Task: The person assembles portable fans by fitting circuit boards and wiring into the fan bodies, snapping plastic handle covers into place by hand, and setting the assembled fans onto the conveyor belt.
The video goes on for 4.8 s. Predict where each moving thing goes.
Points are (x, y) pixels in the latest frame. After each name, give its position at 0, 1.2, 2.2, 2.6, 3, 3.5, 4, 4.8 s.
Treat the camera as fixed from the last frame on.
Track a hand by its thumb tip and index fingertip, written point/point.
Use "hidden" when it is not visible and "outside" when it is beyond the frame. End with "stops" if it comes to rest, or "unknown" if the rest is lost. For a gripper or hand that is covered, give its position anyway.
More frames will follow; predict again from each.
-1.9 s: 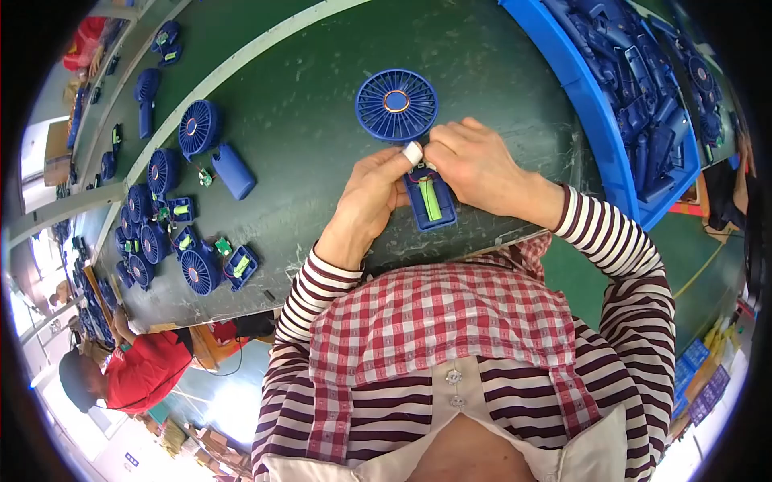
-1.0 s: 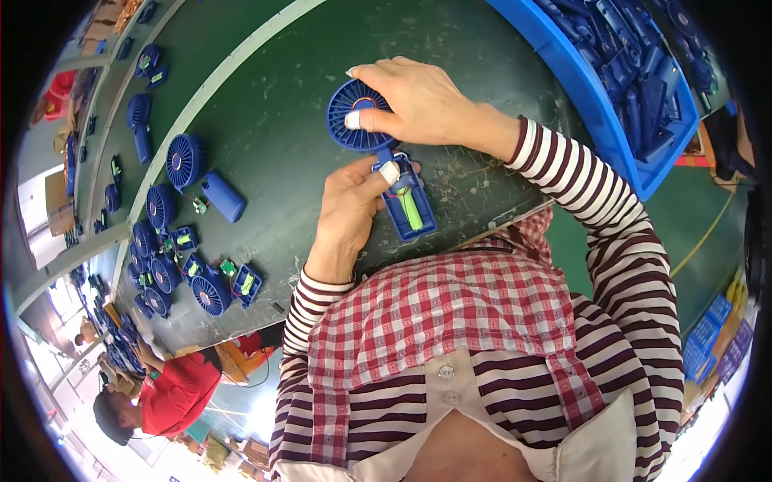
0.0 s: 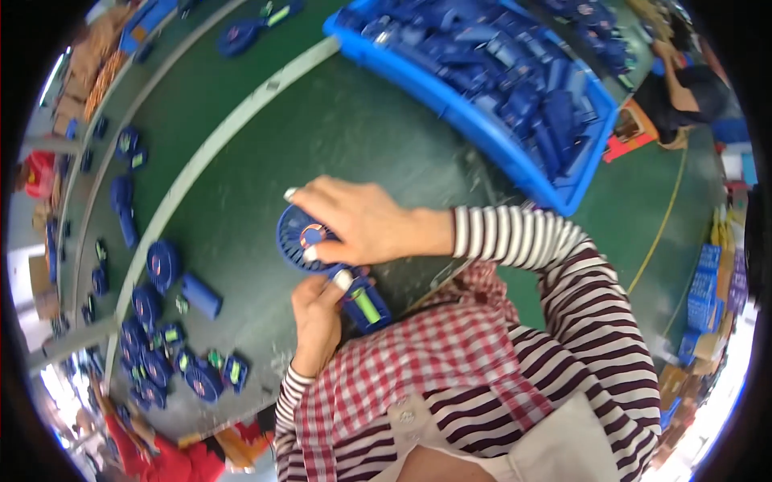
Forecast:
blue handheld fan: (330, 263) (287, 237) (287, 245) (286, 245) (276, 253) (279, 250) (281, 248) (255, 249)
left hand: (346, 273)/(354, 266) (309, 226)/(321, 222) (311, 220)/(330, 220) (294, 219)/(333, 213) (295, 219)/(334, 216) (310, 216)/(332, 218) (324, 216)/(339, 214) (307, 230)/(311, 212)
right hand: (322, 246)/(298, 195) (540, 28)/(542, 9) (376, 248)/(353, 197) (361, 262)/(342, 216) (357, 261)/(339, 214) (352, 258)/(340, 215) (352, 259)/(344, 214) (324, 253)/(324, 240)

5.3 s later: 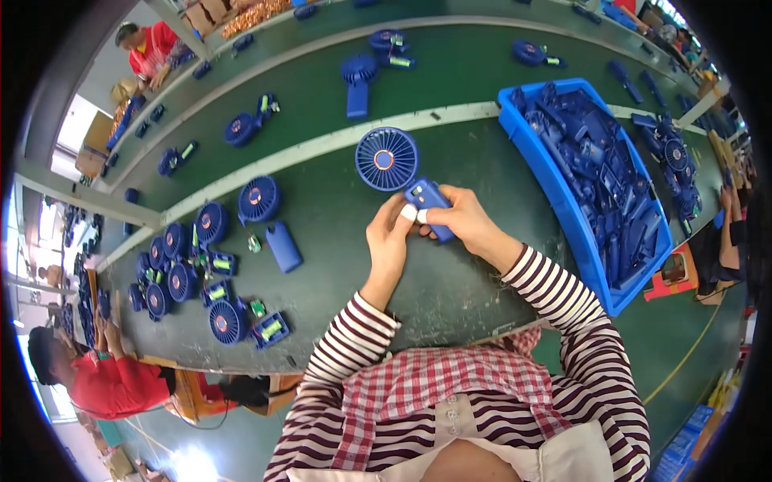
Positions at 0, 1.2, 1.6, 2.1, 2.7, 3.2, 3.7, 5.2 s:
blue handheld fan: (405, 182) (405, 75) (405, 75) (405, 75) (405, 75) hidden hidden hidden
blue plastic handle cover: (432, 208) (405, 87) (405, 87) (405, 87) (405, 87) hidden hidden hidden
blue handheld fan: (391, 48) (422, 44) (418, 129) (378, 211) (401, 214) (427, 252) (436, 242) (417, 260)
left hand: (412, 209)/(411, 197) (424, 224)/(425, 217) (414, 204)/(412, 189) (397, 241)/(413, 240) (393, 247)/(409, 255) (436, 286)/(437, 258) (429, 249)/(434, 254) (427, 254)/(442, 257)
right hand: (426, 210)/(423, 201) (426, 68)/(433, 55) (440, 183)/(446, 156) (382, 188)/(397, 146) (427, 170)/(421, 161) (435, 209)/(429, 186) (439, 205)/(431, 184) (436, 252)/(424, 241)

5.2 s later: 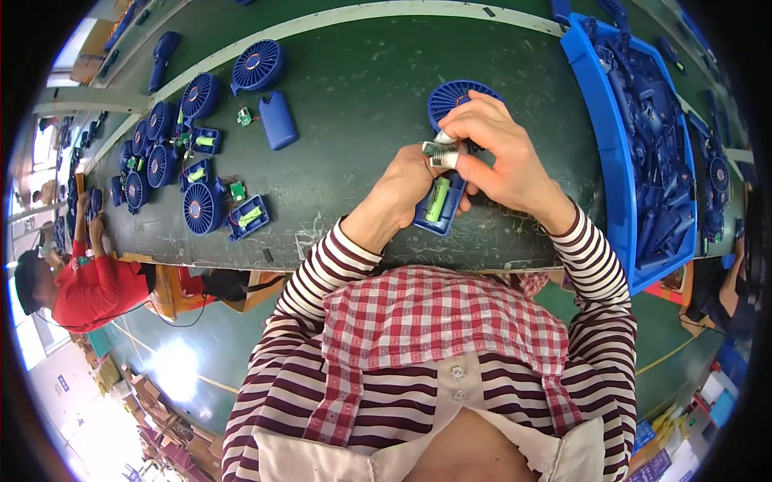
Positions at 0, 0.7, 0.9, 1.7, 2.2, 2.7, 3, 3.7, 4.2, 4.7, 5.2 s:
blue handheld fan: (452, 147) (453, 149) (451, 143) (449, 129) (456, 141) (453, 142) (454, 141) (454, 144) (453, 147) stops
left hand: (449, 154)/(465, 162) (442, 145)/(465, 165) (442, 146)/(463, 163) (439, 131)/(458, 137) (440, 133)/(458, 143) (438, 133)/(461, 140) (441, 137)/(460, 142) (438, 142)/(458, 146) (435, 131)/(458, 154) (459, 174)/(462, 166) (453, 158)/(463, 163)
right hand: (464, 153)/(453, 135) (460, 172)/(452, 148) (465, 161)/(456, 144) (470, 174)/(470, 168) (483, 161)/(479, 152) (484, 155)/(478, 148) (484, 157)/(478, 150) (482, 166)/(473, 155) (477, 173)/(475, 168) stops

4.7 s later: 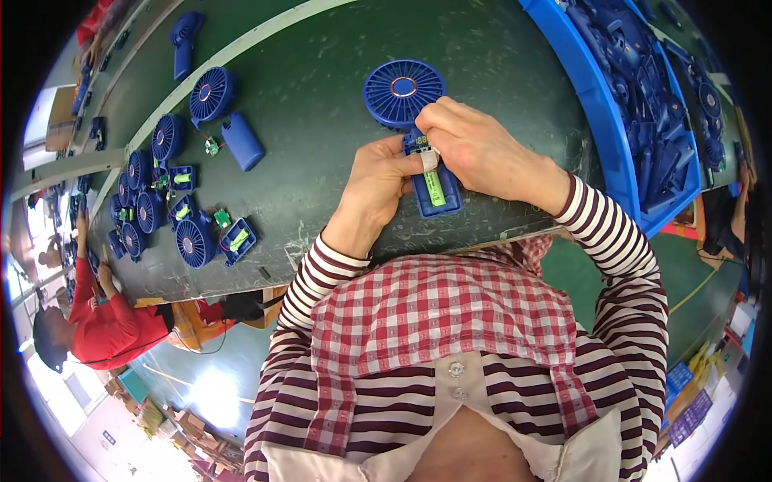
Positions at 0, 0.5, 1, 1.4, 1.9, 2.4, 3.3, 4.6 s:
blue handheld fan: (415, 129) (418, 130) (394, 108) (381, 92) (405, 93) (419, 114) (409, 125) (389, 125)
blue plastic handle cover: hidden hidden hidden hidden hidden hidden (617, 45) (421, 155)
left hand: (430, 151)/(433, 143) (421, 137)/(433, 140) (406, 122)/(412, 118) (394, 108)/(395, 99) (403, 119)/(399, 106) (408, 132)/(418, 129) (398, 135)/(412, 136) (398, 113)/(431, 122)
right hand: (444, 151)/(440, 142) (444, 147)/(443, 144) (442, 140)/(442, 112) (420, 131)/(429, 94) (420, 123)/(425, 111) (522, 103)/(523, 77) (614, 66)/(623, 51) (447, 168)/(452, 118)

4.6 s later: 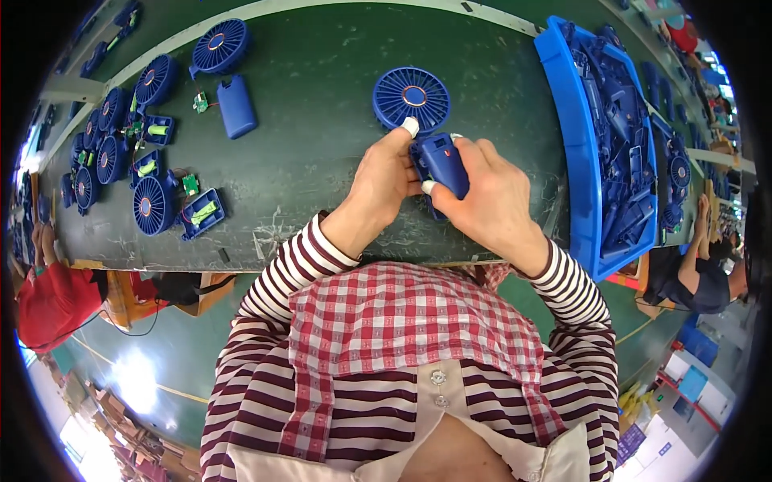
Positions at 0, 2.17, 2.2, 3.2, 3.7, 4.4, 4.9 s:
blue handheld fan: (422, 130) (426, 111) (426, 113) outside stops
blue plastic handle cover: (443, 166) (447, 158) (445, 160) outside stops
blue handheld fan: hidden hidden hidden outside outside outside (354, 102)
blue handheld fan: hidden hidden hidden (147, 3) (148, 6) outside (272, 89)
left hand: (410, 122)/(434, 138) (442, 144)/(445, 126) (439, 142)/(443, 126) outside outside (262, 16)/outside (295, 174)/(276, 130)
right hand: (443, 185)/(460, 140) (429, 167)/(423, 153) (428, 163)/(421, 151) (398, 35)/(402, 21) (413, 43)/(412, 33) (382, 14)/(411, 5) (365, 59)/(398, 33)

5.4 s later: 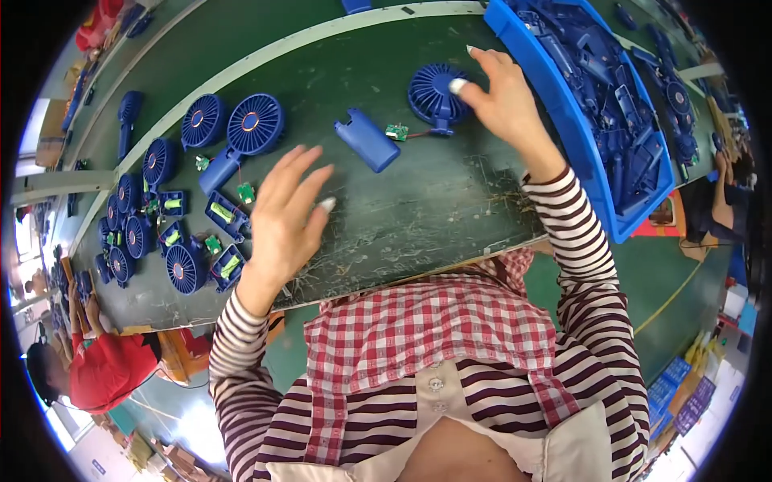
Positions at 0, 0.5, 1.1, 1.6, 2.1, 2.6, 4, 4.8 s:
blue handheld fan: (422, 114) (416, 110) (412, 128) (403, 134) (398, 149) (386, 143) (397, 142) (400, 152)
left hand: (314, 205)/(323, 169) (352, 154)/(382, 116) (360, 177)/(365, 163) (397, 168)/(390, 156) (404, 178)/(411, 166) (392, 153)/(397, 158) (386, 149)/(406, 147) (379, 155)/(406, 152)
right hand: (452, 89)/(470, 52) (420, 114)/(459, 55) (458, 81)/(426, 76) (442, 96)/(422, 98) (428, 108)/(406, 105) (422, 109)/(401, 102) (420, 185)/(418, 180) (429, 159)/(423, 153)

